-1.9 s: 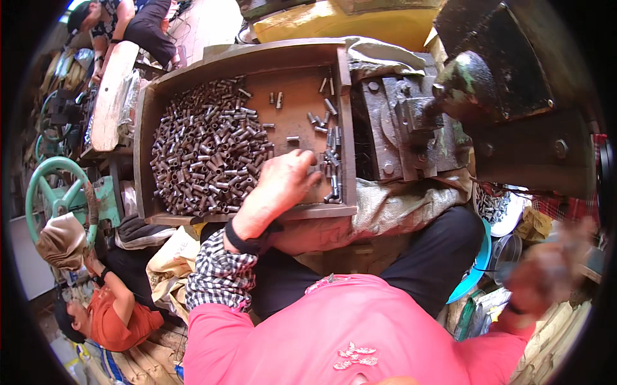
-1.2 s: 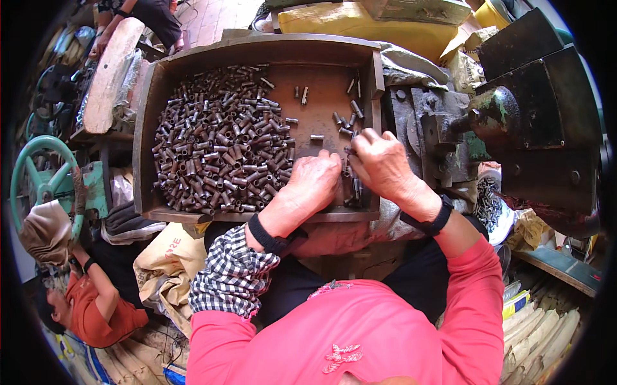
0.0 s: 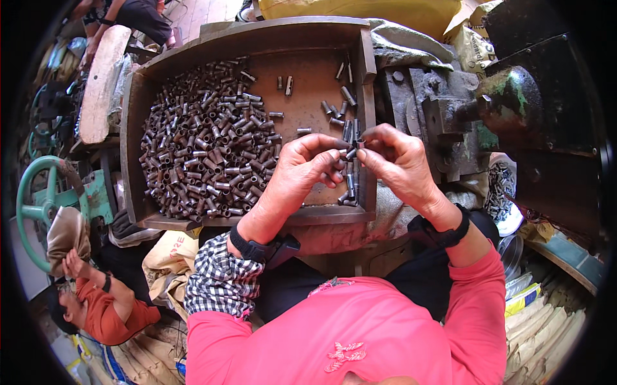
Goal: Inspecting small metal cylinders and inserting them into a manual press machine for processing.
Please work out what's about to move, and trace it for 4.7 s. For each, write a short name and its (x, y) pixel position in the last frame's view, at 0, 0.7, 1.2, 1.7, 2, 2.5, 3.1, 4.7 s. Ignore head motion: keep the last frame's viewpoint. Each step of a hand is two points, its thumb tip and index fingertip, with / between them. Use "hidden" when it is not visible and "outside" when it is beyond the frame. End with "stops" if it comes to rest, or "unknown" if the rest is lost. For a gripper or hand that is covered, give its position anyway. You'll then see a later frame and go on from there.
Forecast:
small metal sleeves with pins: (353, 151) (351, 151) (346, 152) (334, 150) (326, 149) (314, 147) (321, 145) hidden
small steel cylinder: hidden hidden hidden hidden (331, 118) (348, 151) (341, 150) hidden
left hand: (335, 152)/(344, 147) (338, 153)/(342, 148) (351, 181)/(354, 158) (304, 185)/(304, 170) (301, 177)/(304, 171) (318, 155)/(322, 147) (322, 149)/(326, 145) (295, 150)/(305, 125)
right hand: (361, 155)/(363, 147) (368, 145)/(367, 143) (355, 164)/(358, 163) (345, 139)/(343, 134) (342, 138)/(339, 131) (359, 143)/(352, 139) (358, 142)/(356, 146) (337, 123)/(346, 117)

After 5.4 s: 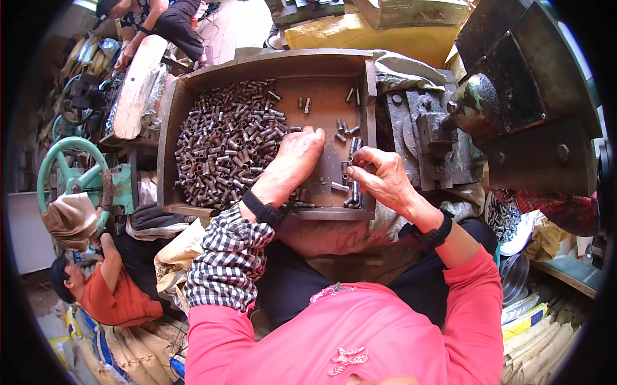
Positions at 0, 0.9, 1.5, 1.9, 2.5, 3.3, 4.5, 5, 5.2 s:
small metal sleeves with pins: hidden (337, 167) (327, 157) (328, 158) (333, 165) (334, 170) (401, 130) (410, 126) (408, 125)
left hand: (313, 145)/(314, 140) (349, 177)/(347, 171) (338, 162)/(340, 157) (338, 162)/(342, 159) (350, 170)/(351, 170) (345, 170)/(346, 169) (406, 135)/(403, 134) (420, 133)/(416, 129) (418, 136)/(416, 130)
right hand: (352, 171)/(356, 169) (362, 169)/(359, 164) (366, 155)/(367, 157) (367, 157)/(366, 158) (369, 161)/(370, 163) (369, 176)/(373, 169) unknown

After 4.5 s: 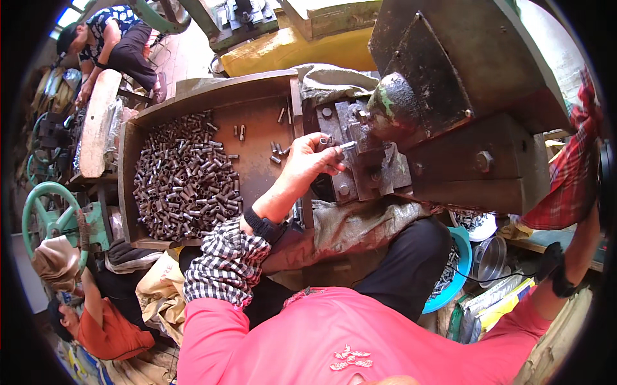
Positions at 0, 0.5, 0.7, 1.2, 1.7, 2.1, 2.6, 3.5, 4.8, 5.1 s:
press handwheel wrapped in red plaid cloth: (575, 168) (577, 181) (573, 191) (576, 176) (571, 197) (577, 184) (589, 182) (541, 206) stops
small metal sleeves with pins: (333, 143) (343, 138) (341, 138) (342, 146) (340, 140) (334, 147) (347, 145) hidden hidden hidden
shiny metal sleeve with pin: (242, 133) (242, 133) (242, 133) (242, 133) (242, 133) (242, 133) (242, 133) (242, 133) (260, 171) (282, 171)
left hand: (338, 149)/(336, 147) (352, 144)/(350, 140) (351, 147)/(350, 141) (341, 150)/(349, 142) (352, 147)/(347, 143) (337, 151)/(338, 143) (345, 144)/(349, 140) (286, 202)/(284, 189) (285, 210)/(289, 199) (280, 193)/(277, 188)

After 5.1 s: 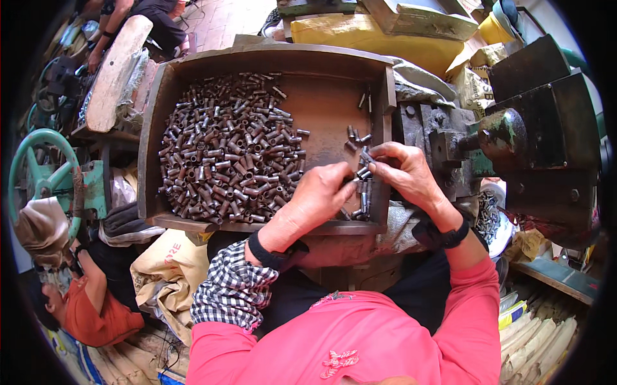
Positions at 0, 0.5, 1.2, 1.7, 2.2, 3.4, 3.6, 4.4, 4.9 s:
shiny metal sleeve with pin: (366, 159) (372, 167) (370, 167) (375, 173) (368, 192) hidden hidden (365, 160) (365, 163)
left hand: (351, 183)/(348, 176) (348, 167)/(353, 163) (351, 166)/(355, 164) (357, 174)/(361, 169) (368, 201)/(365, 189) (348, 182)/(337, 171) (340, 179)/(333, 170) (362, 167)/(362, 162) (367, 169)/(365, 163)
right hand: (372, 168)/(369, 159) (378, 170)/(373, 172) (382, 169)/(377, 171) (384, 173)/(383, 172) (374, 187)/(374, 188) (379, 172)/(389, 170) (382, 168)/(387, 165) (391, 158)/(384, 161) (393, 155)/(387, 166)

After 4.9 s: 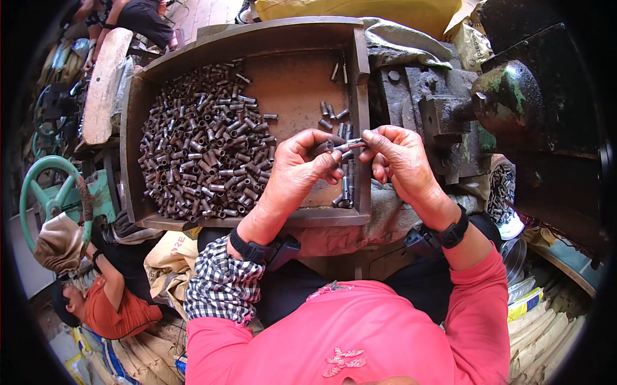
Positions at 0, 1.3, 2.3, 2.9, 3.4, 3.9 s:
shiny metal sleeve with pin: (324, 148) (314, 137) hidden (320, 144) (311, 137) (319, 144)
left hand: (338, 152)/(338, 144) (321, 145)/(325, 137) (323, 161)/(324, 155) (332, 151)/(333, 150) (319, 142)/(322, 139) (333, 147)/(332, 149)
right hand: (371, 132)/(366, 145) (348, 132)/(350, 128) (357, 154)/(366, 147) (366, 149)/(369, 152) (362, 152)/(357, 157) (364, 146)/(361, 151)

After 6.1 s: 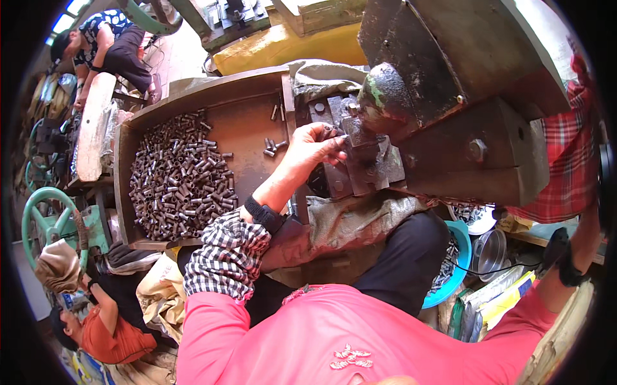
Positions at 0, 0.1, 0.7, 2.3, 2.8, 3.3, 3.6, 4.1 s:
press handwheel wrapped in red plaid cloth: hidden (569, 160) (574, 169) hidden (571, 172) (528, 210) stops
left hand: (343, 140)/(340, 137) (342, 140)/(339, 137) (331, 147)/(328, 139) (334, 143)/(337, 137) (329, 141)/(326, 139) (294, 205)/(290, 194) (296, 205)/(288, 196) (286, 205)/(289, 194)

